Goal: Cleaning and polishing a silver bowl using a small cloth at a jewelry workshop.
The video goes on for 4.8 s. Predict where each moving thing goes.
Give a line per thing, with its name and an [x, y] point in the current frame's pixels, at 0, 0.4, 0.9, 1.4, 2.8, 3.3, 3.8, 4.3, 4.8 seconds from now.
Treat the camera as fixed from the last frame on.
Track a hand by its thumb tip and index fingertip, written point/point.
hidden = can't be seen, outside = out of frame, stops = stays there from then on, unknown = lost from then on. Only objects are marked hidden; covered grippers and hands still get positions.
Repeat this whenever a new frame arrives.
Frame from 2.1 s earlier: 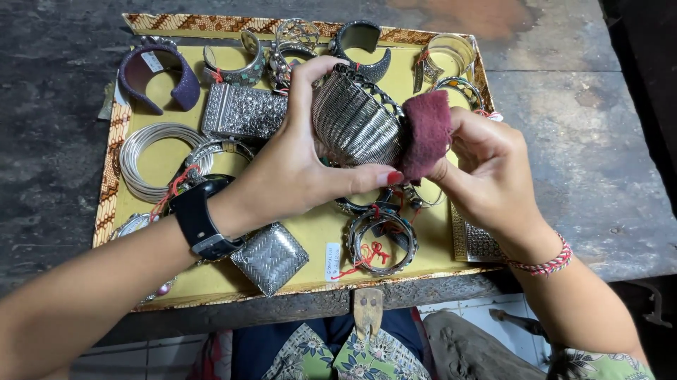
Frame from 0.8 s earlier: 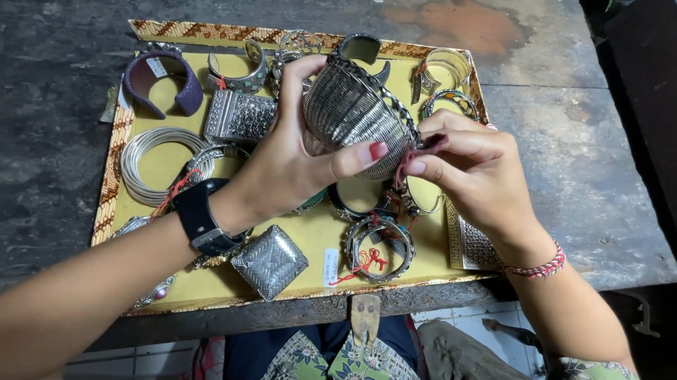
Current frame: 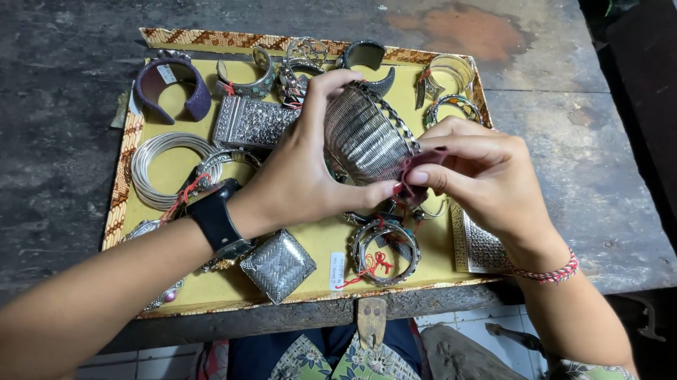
woven silver bowl: [370, 135] [371, 124] [379, 135] [386, 127] [378, 155] [382, 149] [380, 149] [378, 151] [382, 157]
maroon polishing cloth: [420, 172] [421, 168] [447, 148] [468, 109] [395, 185] [396, 192] [416, 177] [418, 177] [409, 184]
left hand: [389, 191]/[356, 81] [376, 149]/[358, 93] [354, 147]/[359, 125] [366, 134]/[376, 121] [382, 170]/[366, 123] [389, 168]/[387, 113] [385, 158]/[394, 122] [379, 141]/[391, 117] [384, 156]/[398, 136]
right hand: [409, 178]/[412, 166] [402, 181]/[426, 169] [434, 158]/[432, 162] [473, 106]/[459, 81] [400, 166]/[430, 163] [378, 200]/[412, 97] [397, 184]/[411, 98] [399, 188]/[406, 100] [402, 164]/[410, 120]

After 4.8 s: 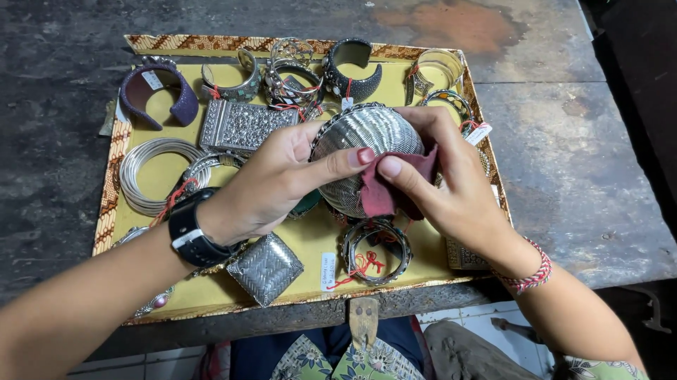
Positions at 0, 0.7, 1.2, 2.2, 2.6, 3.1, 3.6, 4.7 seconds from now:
woven silver bowl: [366, 158] [366, 161] [366, 156] [369, 164] [374, 174] [380, 198] [379, 201] [372, 194]
maroon polishing cloth: [396, 184] [399, 185] [386, 195] [408, 189] [430, 181] [422, 179] [426, 190] [413, 204]
left hand: [365, 157]/[381, 136] [366, 167]/[385, 137] [371, 170]/[381, 141] [365, 176]/[383, 150] [359, 174]/[381, 150] [376, 226]/[399, 194] [380, 232]/[401, 195] [380, 213]/[400, 177]
right hand: [387, 164]/[395, 119] [379, 179]/[398, 117] [365, 205]/[397, 110] [405, 179]/[410, 120] [441, 169]/[413, 123] [434, 154]/[441, 178] [427, 161]/[442, 187] [405, 185]/[426, 187]

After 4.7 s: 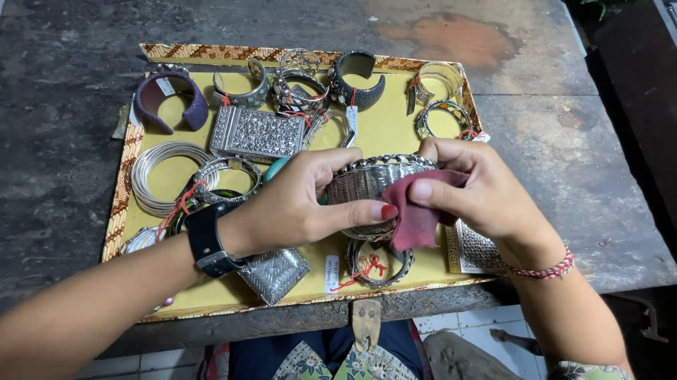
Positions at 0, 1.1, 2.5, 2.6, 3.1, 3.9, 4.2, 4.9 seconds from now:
woven silver bowl: [379, 196] [378, 195] [382, 189] [382, 190] [381, 191] [381, 200] [379, 203] [390, 163]
maroon polishing cloth: [417, 207] [419, 205] [418, 219] [415, 215] [414, 209] [414, 206] [416, 219] [435, 181]
left hand: [388, 212]/[406, 180] [378, 208]/[395, 161] [380, 204]/[401, 164] [380, 200]/[401, 164] [384, 205]/[404, 163] [391, 224]/[357, 209] [393, 233]/[359, 214] [388, 215]/[374, 148]
right hand: [409, 188]/[429, 192] [412, 187]/[431, 191] [415, 218]/[418, 186] [417, 201]/[420, 184] [411, 191]/[425, 183] [411, 184]/[422, 203] [406, 217]/[419, 209] [433, 165]/[430, 162]

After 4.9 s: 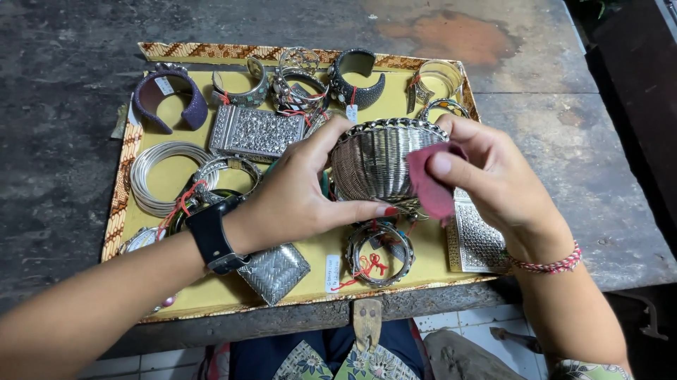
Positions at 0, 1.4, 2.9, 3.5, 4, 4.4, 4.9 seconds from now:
woven silver bowl: [388, 161] [384, 173] [374, 159] [373, 173] [375, 181] [380, 189] [379, 195]
maroon polishing cloth: [434, 179] [421, 184] [456, 115] [396, 169] [387, 176] [409, 186] [417, 187]
left hand: [387, 214]/[373, 147] [382, 216]/[371, 147] [378, 199]/[367, 137] [364, 199]/[368, 144] [367, 200]/[375, 155] [382, 217]/[377, 170] [389, 226]/[380, 179]
right hand: [432, 163]/[429, 160] [406, 174]/[418, 171] [450, 104]/[444, 89] [394, 181]/[402, 171] [393, 166]/[406, 163] [418, 186]/[407, 172] [428, 178]/[407, 186]

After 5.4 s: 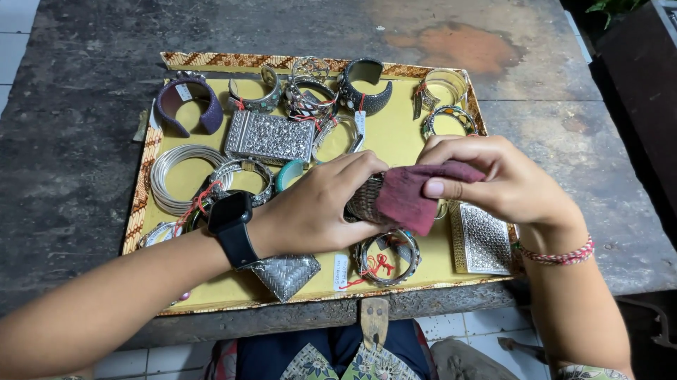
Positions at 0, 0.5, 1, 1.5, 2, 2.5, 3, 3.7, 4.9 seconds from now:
woven silver bowl: [387, 197] [390, 201] [390, 203] [390, 209] [390, 204] [387, 200] [383, 188] [376, 196] [372, 192]
maroon polishing cloth: [418, 195] [404, 194] [395, 198] [395, 205] [399, 198] [408, 200] [405, 188] [410, 199] [400, 189]
left hand: [393, 229]/[390, 183] [390, 234]/[386, 187] [385, 232]/[382, 194] [383, 224]/[397, 192] [385, 227]/[390, 187] [390, 228]/[393, 180] [393, 215]/[395, 164] [381, 219]/[384, 181] [381, 217]/[381, 170]
right hand: [428, 191]/[417, 185] [410, 190]/[418, 198] [397, 199]/[423, 203] [403, 215]/[408, 207] [411, 219]/[418, 206] [419, 221]/[411, 195] [435, 169]/[411, 172] [426, 210]/[414, 182] [411, 182]/[399, 164]

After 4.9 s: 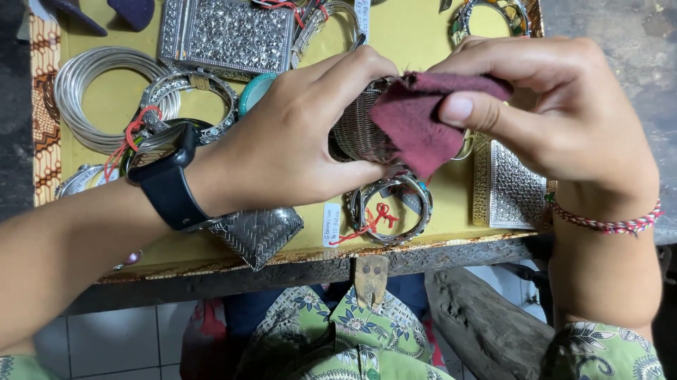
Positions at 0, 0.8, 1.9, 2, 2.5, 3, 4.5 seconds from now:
woven silver bowl: [383, 122] [392, 105] [412, 97] [415, 94] [414, 92] [407, 76] [416, 99]
maroon polishing cloth: [425, 118] [442, 97] [493, 88] [499, 86] [483, 92] [487, 80] [444, 82]
left hand: [394, 161]/[400, 88] [399, 161]/[391, 63] [416, 174]/[376, 71] [418, 171]/[382, 68] [413, 162]/[413, 15] [415, 148]/[375, 51] [397, 161]/[422, 23]
right hand: [444, 108]/[426, 78] [476, 71]/[463, 58] [531, 60]/[504, 80] [536, 57]/[504, 71] [533, 59]/[517, 90] [524, 49]/[506, 78] [535, 72]/[505, 84]

